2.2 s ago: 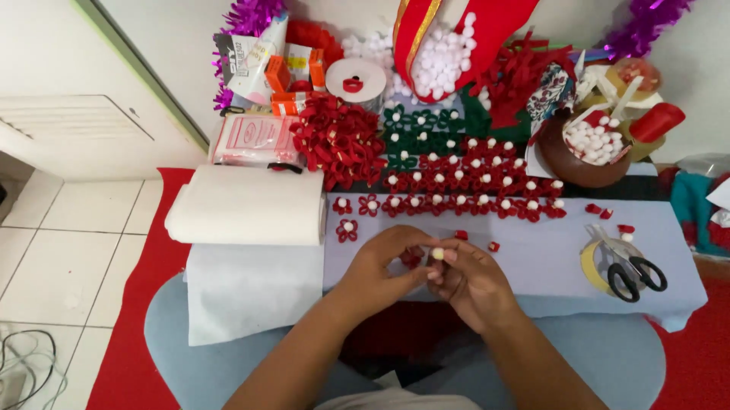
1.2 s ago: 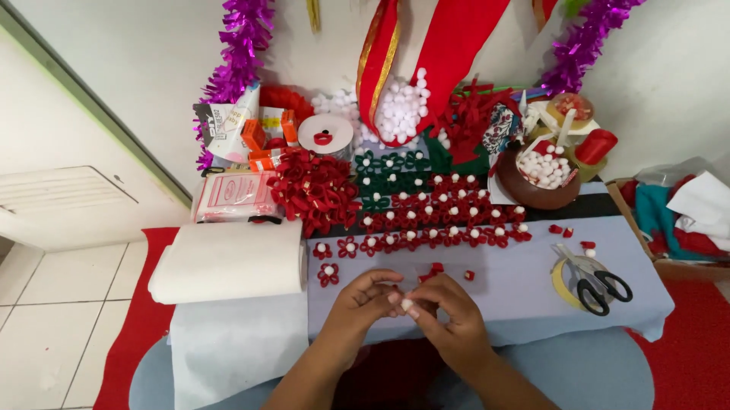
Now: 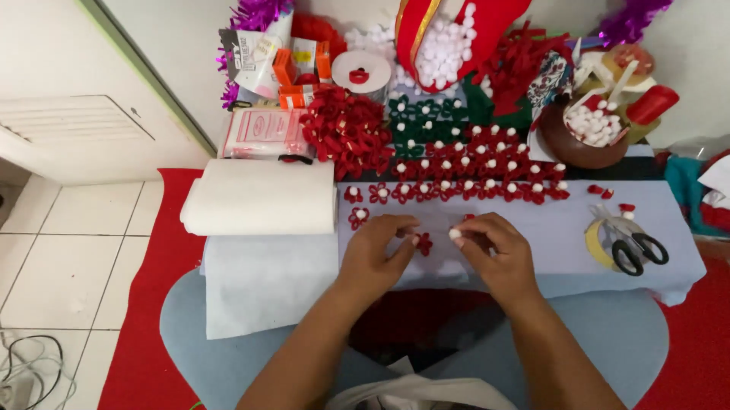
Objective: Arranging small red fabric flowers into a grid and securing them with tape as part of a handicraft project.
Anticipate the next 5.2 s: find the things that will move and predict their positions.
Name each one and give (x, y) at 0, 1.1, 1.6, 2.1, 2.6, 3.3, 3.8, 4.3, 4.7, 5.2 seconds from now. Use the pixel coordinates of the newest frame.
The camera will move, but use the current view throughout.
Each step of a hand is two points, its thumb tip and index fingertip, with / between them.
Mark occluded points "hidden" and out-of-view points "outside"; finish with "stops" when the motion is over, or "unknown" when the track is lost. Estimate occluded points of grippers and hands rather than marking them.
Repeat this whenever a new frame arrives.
white pom-pom: (455, 233) (425, 239) (426, 237) (425, 239) (421, 237) (422, 234) (422, 234) stops
left hand: (414, 240)/(419, 221) (417, 257)/(417, 218) (415, 257)/(418, 214) (414, 255)/(418, 215) (416, 256)/(420, 214) (405, 238)/(413, 205) stops
right hand: (458, 239)/(457, 231) (436, 244)/(428, 237) (432, 241)/(427, 233) (431, 244)/(425, 235) (429, 241)/(424, 234) stops

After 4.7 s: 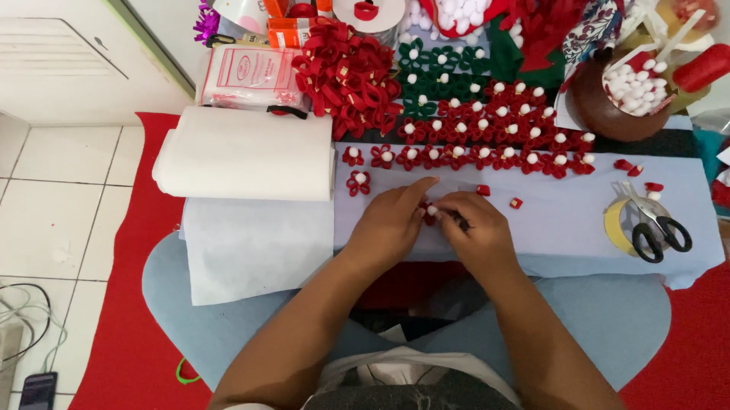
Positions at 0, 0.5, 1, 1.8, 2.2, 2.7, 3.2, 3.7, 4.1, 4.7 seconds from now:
left hand: (421, 210)/(432, 178) (422, 209)/(432, 177) (421, 209)/(433, 177) (403, 200)/(428, 176) (397, 202)/(424, 184) (355, 192)/(390, 191) (299, 173)/(329, 170) (297, 171)/(325, 168) (421, 223)/(436, 204) (432, 227)/(442, 201)
right hand: (441, 212)/(438, 206) (440, 209)/(437, 205) (438, 209)/(438, 204) (463, 207)/(456, 193) (432, 216)/(430, 203) (432, 229)/(421, 208) (427, 220)/(420, 208) (438, 224)/(426, 196) (451, 205)/(449, 199) (445, 222)/(446, 203)

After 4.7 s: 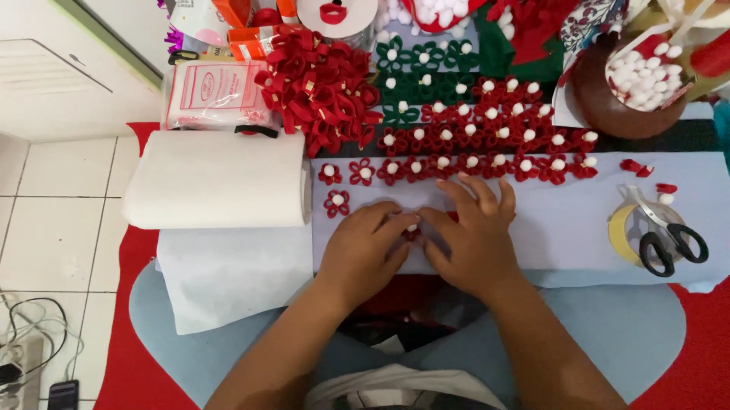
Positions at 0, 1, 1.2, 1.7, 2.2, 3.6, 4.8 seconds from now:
left hand: (407, 243)/(415, 216) (408, 238)/(416, 223) (411, 242)/(416, 219) (408, 244)/(417, 213) (408, 247)/(415, 215) (425, 301)/(425, 262) (414, 294)/(411, 266)
right hand: (424, 235)/(424, 213) (425, 227)/(422, 217) (423, 226)/(423, 217) (419, 229)/(425, 217) (419, 237)/(427, 219) (450, 231)/(449, 212) (404, 257)/(396, 219)

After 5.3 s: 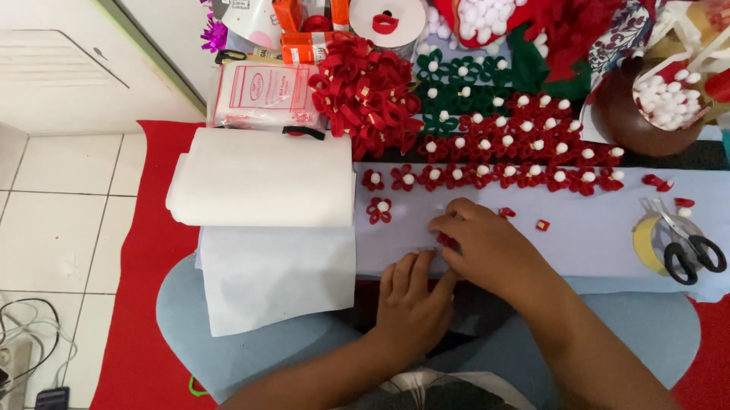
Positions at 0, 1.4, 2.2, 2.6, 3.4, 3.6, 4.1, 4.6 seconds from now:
red fabric flower: (446, 239) (408, 214) (404, 204) stops
left hand: (448, 286)/(455, 259) (445, 292)/(456, 262) (445, 289)/(451, 263) (448, 287)/(445, 268) (451, 290)/(453, 261) (453, 292)/(453, 264) (456, 299)/(455, 271) (449, 299)/(457, 270)
right hand: (449, 250)/(434, 229) (412, 221)/(406, 209) (424, 228)/(409, 190) (430, 236)/(423, 221) (422, 237)/(411, 225) (402, 247)/(387, 231) (393, 236)/(382, 221) (406, 247)/(394, 232)

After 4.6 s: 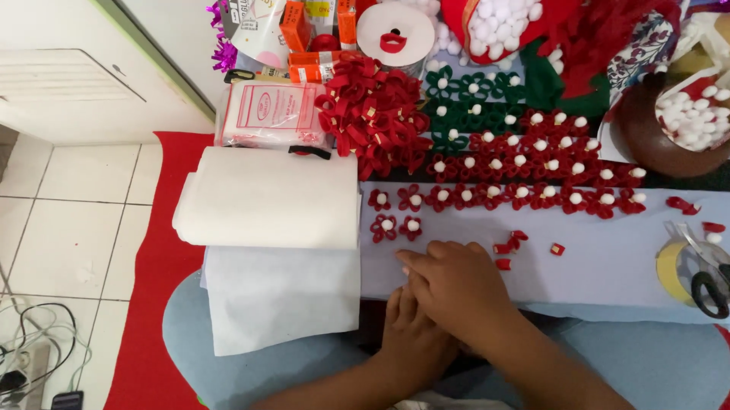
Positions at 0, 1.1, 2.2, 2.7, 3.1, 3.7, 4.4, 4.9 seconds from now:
red fabric petal loop: (503, 264) hidden hidden (510, 267) (508, 259) (503, 256) (483, 244) (475, 253)
red fabric petal loop: (557, 249) (557, 249) (561, 258) (574, 256) (567, 258) (545, 238) (497, 247) (509, 258)
left hand: (458, 328)/(465, 298) (460, 325)/(468, 291) (521, 269)/(529, 253) (520, 275)/(530, 244) (522, 268)/(529, 239) (511, 268)/(527, 240) (506, 256)/(511, 234) (482, 266)/(502, 251)
right hand: (413, 272)/(401, 256) (462, 269)/(455, 250) (539, 262)/(534, 238) (559, 262)/(551, 235) (546, 254)/(547, 232) (540, 248)/(534, 228) (501, 261)/(504, 251) (512, 258)/(512, 255)

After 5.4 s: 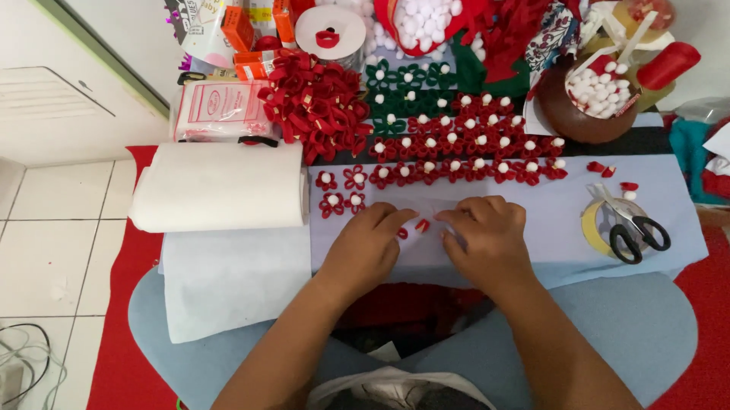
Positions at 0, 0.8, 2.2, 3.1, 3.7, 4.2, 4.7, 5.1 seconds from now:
red fabric petal loop: (401, 233) (404, 232) (401, 236) (404, 236) (403, 235) (405, 236) (413, 237) (414, 242)
red fabric petal loop: (422, 225) (417, 232) (410, 237) (412, 234) (412, 231) (414, 231) (420, 233) (422, 238)
left hand: (392, 233)/(412, 211) (398, 232)/(415, 209) (394, 239)/(412, 210) (400, 241)/(411, 212) (402, 242)/(411, 214) (401, 245)/(411, 215) (407, 245)/(413, 229) (407, 247)/(418, 230)
right hand: (442, 227)/(440, 221) (425, 231)/(429, 229) (420, 225)/(417, 230) (413, 238)/(420, 227) (424, 240)/(427, 223) (424, 234)/(424, 220) (630, 163)/(638, 141) (624, 176)/(625, 167)

